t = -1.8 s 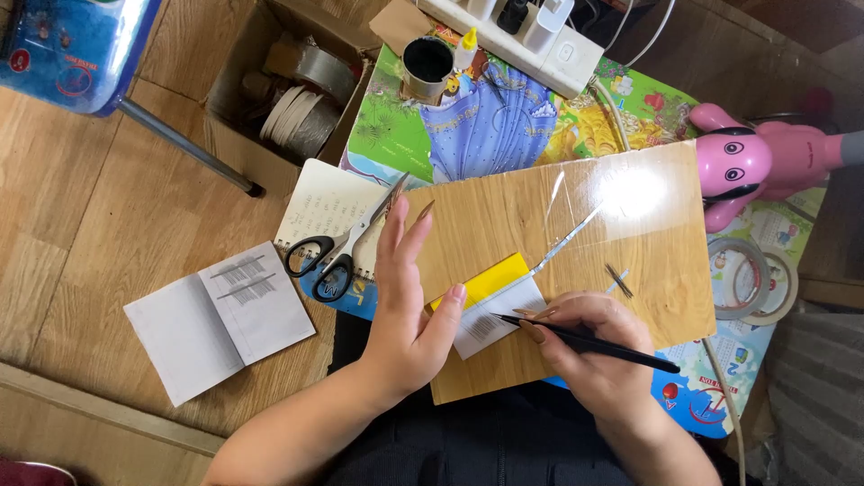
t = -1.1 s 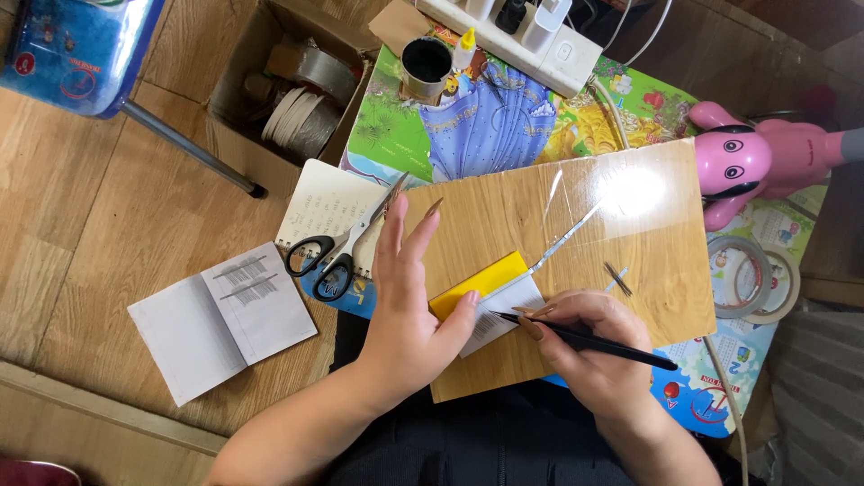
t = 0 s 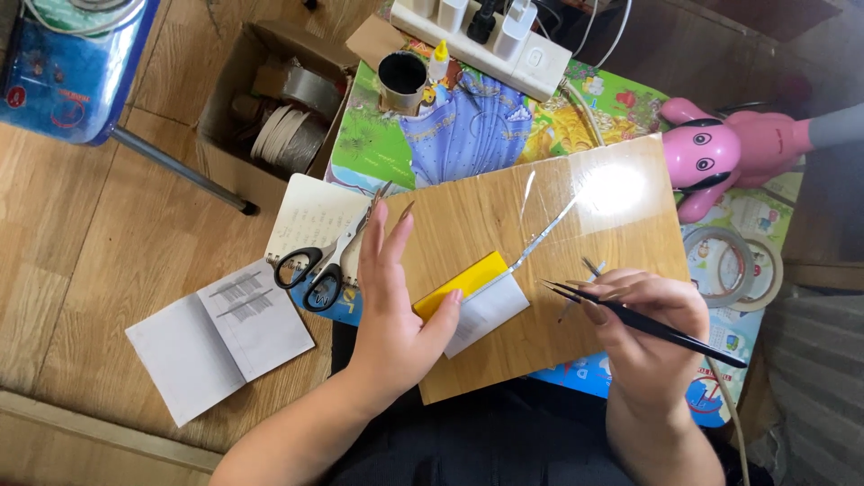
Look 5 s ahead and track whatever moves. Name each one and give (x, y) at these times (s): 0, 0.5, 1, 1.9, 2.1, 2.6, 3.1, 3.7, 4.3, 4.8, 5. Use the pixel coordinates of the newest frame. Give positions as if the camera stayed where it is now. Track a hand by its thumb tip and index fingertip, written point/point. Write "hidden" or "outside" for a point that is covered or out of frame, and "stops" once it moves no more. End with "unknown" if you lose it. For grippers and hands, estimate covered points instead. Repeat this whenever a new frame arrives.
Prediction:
black tweezers: (645, 324) (676, 245) (675, 242) (578, 320) (576, 321) (575, 321) (575, 322) (576, 322) (559, 322) stops
left hand: (451, 290)/(409, 224) (453, 293)/(412, 221) (455, 292)/(413, 221) (434, 281)/(408, 223) (434, 281)/(408, 223) (435, 280)/(408, 222) (436, 281)/(409, 222) (464, 293)/(413, 221) (447, 284)/(411, 221) stops
right hand: (589, 306)/(622, 300) (630, 223)/(658, 209) (628, 215)/(644, 210) (524, 317)/(537, 302) (521, 315)/(536, 301) (521, 315)/(535, 303) (517, 315)/(532, 303) (518, 316)/(533, 302) (504, 320)/(522, 302) stops

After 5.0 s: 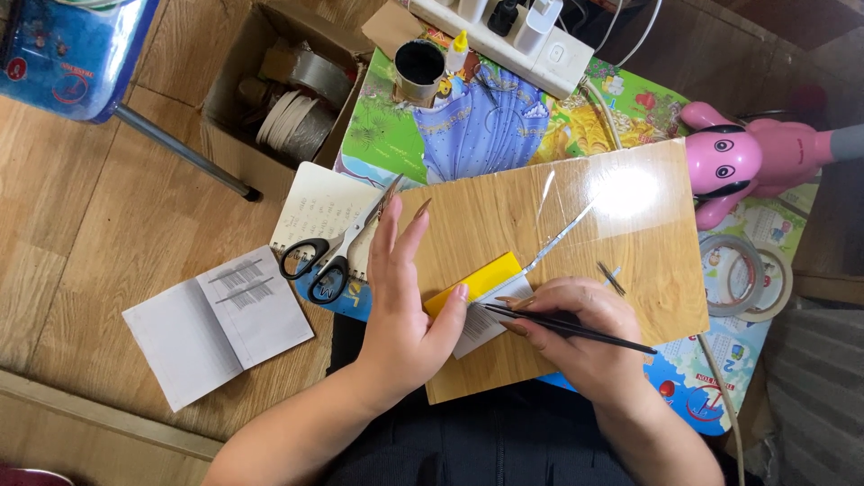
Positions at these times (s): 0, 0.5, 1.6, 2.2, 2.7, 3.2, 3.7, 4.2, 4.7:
black tweezers: (570, 328) (571, 329) (586, 333) (717, 260) (698, 243) (650, 312) (590, 330) stops
right hand: (512, 325)/(532, 306) (513, 325)/(532, 308) (527, 324)/(546, 311) (668, 231)/(691, 225) (653, 218)/(669, 208) (589, 298)/(604, 285) (533, 320)/(545, 309) stops

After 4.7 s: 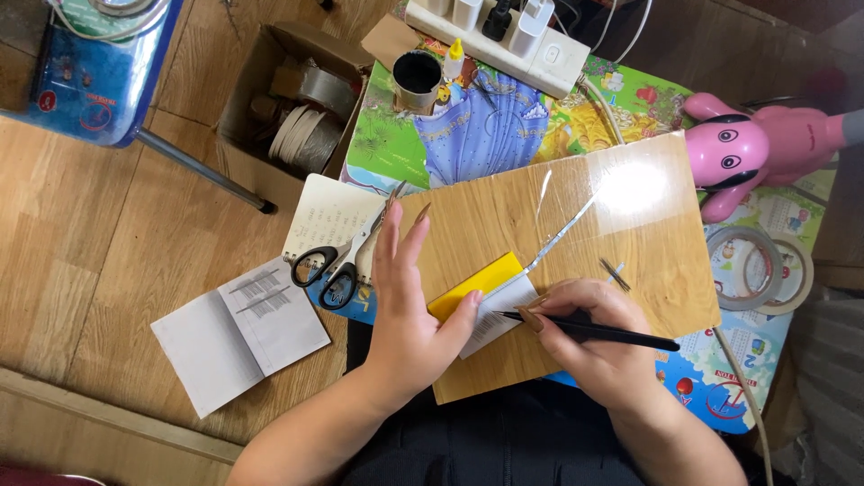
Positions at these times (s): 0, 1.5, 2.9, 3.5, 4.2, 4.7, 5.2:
black tweezers: (590, 331) (646, 344) (715, 236) (597, 332) stops
right hand: (531, 319)/(546, 309) (582, 330)/(606, 320) (668, 210)/(676, 203) (548, 317)/(556, 312) stops

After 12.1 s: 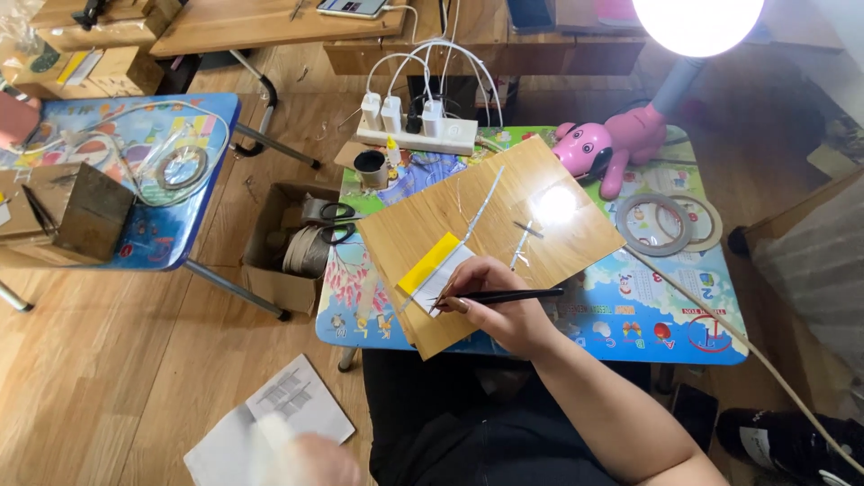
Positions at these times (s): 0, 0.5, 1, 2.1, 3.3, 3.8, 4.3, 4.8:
black tweezers: (499, 297) (498, 299) (510, 293) hidden (609, 220) (603, 237) (610, 229) (602, 221)
right hand: (456, 302)/(455, 288) (451, 310)/(449, 295) (474, 289)/(468, 277) (604, 406)/(614, 412) (566, 217)/(579, 212) (562, 232)/(578, 222) (572, 223)/(586, 214) (563, 226)/(568, 209)

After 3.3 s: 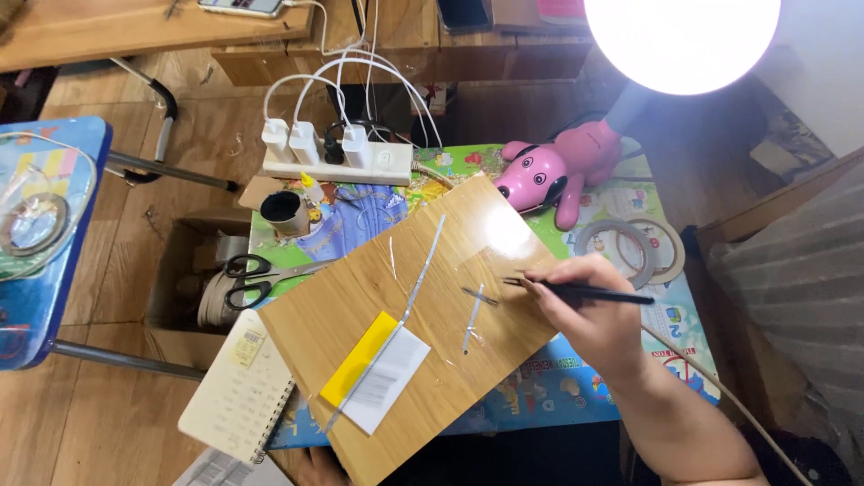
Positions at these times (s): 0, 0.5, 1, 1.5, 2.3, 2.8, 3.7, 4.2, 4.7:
black tweezers: (579, 292) (574, 314) (582, 304) (572, 294) (578, 317) (581, 317) (573, 321) (569, 319) (568, 329)
wooden work board: (420, 325) (420, 325) (420, 325) (429, 320) (431, 314) (439, 298) stops
right hand: (529, 288)/(543, 281) (525, 304)/(544, 295) (536, 292)/(553, 284) (526, 298)/(531, 281) (529, 311)/(539, 299) (535, 311)/(546, 293) (529, 314)/(539, 298) (526, 312)/(538, 302) (526, 325)/(530, 314)

